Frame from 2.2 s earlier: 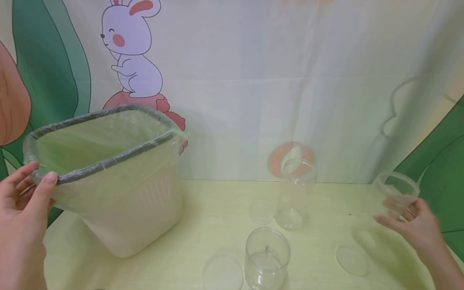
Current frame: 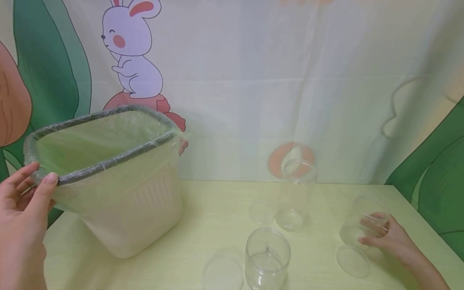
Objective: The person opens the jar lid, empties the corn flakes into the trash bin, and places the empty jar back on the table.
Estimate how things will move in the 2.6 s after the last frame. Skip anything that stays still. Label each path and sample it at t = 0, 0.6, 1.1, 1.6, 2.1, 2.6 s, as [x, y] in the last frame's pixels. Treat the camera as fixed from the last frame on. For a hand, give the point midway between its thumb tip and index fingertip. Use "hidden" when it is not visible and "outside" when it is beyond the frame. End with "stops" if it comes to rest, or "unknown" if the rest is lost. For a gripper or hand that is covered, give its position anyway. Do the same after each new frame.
left hand: [61, 167] [57, 168] [41, 172] [35, 173] [84, 174] [130, 174]
right hand: [353, 220] [353, 220] [360, 213] [381, 203] [384, 195] [357, 193]

